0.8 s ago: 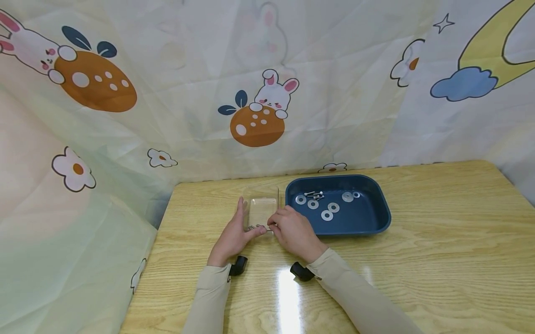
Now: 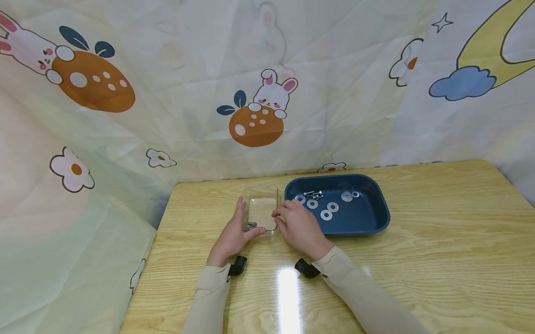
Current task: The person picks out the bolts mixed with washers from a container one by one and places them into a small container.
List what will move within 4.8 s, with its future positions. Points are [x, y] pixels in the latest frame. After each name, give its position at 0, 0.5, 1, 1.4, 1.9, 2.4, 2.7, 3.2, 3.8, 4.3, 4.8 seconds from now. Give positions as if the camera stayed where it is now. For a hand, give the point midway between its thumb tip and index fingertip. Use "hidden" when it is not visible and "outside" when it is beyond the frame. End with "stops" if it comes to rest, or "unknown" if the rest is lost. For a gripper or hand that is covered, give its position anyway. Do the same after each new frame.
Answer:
right hand: [275, 220] [281, 215] [290, 211] [295, 207] [300, 204] [306, 203] [308, 202] [312, 203] [319, 203] [319, 207] [319, 208]

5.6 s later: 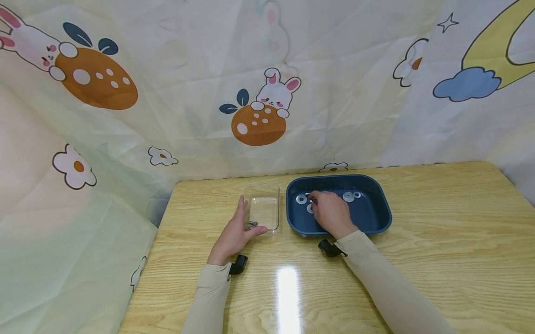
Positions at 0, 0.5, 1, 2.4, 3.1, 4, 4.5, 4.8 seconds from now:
small metal bolt: [313, 200] [310, 200] [307, 200] [292, 206] [281, 208] [274, 216] [274, 219] [255, 210]
right hand: [313, 203] [310, 202] [306, 203] [290, 208] [279, 212] [271, 220] stops

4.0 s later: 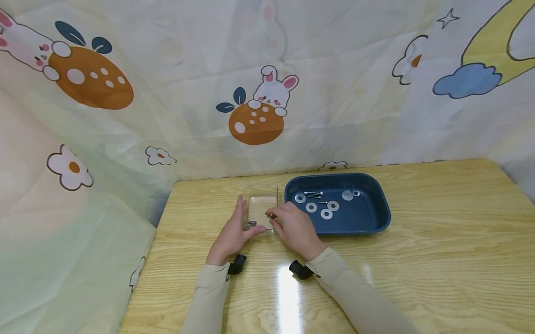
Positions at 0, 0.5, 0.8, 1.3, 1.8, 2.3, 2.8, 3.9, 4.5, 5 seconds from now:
small metal bolt: [271, 216] [271, 219] [251, 210] stops
right hand: [269, 219] [269, 222] [269, 222] [272, 216] [283, 208] [292, 205] [300, 202] [318, 203] [321, 205] [325, 205]

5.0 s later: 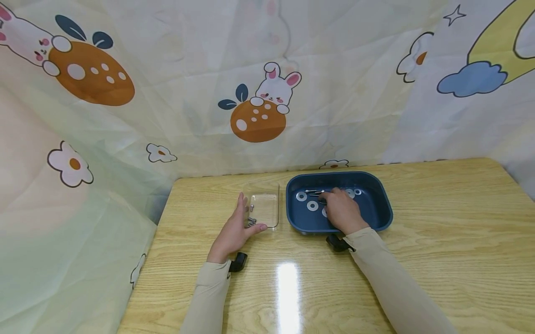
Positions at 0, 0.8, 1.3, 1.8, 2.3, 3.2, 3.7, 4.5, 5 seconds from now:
small metal bolt: [324, 200] [322, 199] [322, 197] [322, 195] [319, 196] [311, 199] [306, 201] [292, 206] [286, 208]
right hand: [326, 203] [325, 202] [323, 199] [322, 196] [318, 196] [309, 201] [302, 204] [290, 209] [285, 210]

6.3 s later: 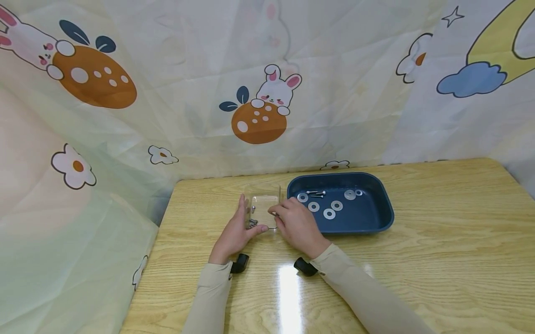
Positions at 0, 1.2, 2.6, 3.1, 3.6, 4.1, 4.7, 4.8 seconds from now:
small metal bolt: [273, 213] [273, 219] [253, 219] stops
right hand: [273, 216] [271, 221] [279, 211] [290, 202] [302, 199] [309, 200] stops

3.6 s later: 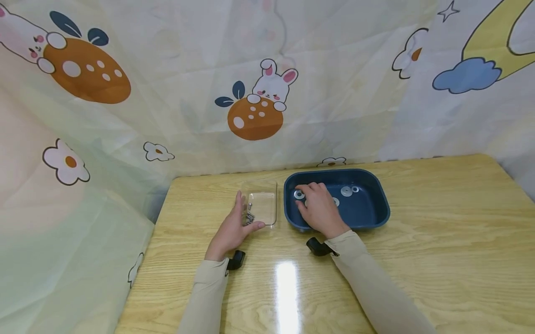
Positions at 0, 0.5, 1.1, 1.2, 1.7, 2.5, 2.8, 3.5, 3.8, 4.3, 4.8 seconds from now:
dark metal bolt: hidden hidden hidden hidden hidden [315, 198] [315, 198] [313, 196] [311, 195] [308, 195] [304, 193]
right hand: [298, 196] [306, 196] [308, 199] [309, 199] [317, 199] [318, 202] [317, 203] [315, 198] [314, 197] [311, 195] [303, 194]

